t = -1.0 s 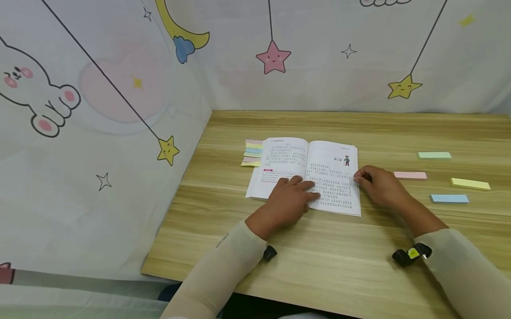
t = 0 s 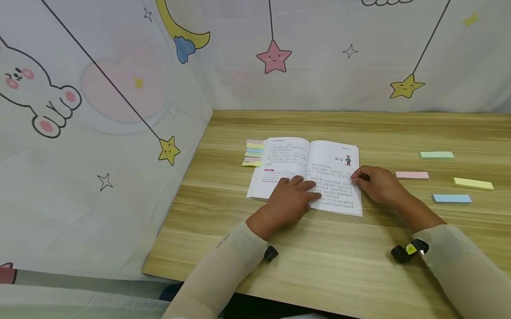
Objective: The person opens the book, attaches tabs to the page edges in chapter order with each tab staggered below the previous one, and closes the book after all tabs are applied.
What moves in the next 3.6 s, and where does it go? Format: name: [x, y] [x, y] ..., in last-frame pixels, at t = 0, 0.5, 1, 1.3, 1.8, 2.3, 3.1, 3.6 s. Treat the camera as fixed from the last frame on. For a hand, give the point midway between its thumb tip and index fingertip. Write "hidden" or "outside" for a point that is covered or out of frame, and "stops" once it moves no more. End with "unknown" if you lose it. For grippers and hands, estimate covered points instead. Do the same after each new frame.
paperback book with green illustrated cover: [307, 175] [307, 175] [307, 175] [307, 174] [308, 174] [313, 174] [323, 173] [325, 175]
right hand: [348, 179] [348, 180] [348, 186] [347, 186] [348, 186] [347, 186] [346, 186] [354, 190]

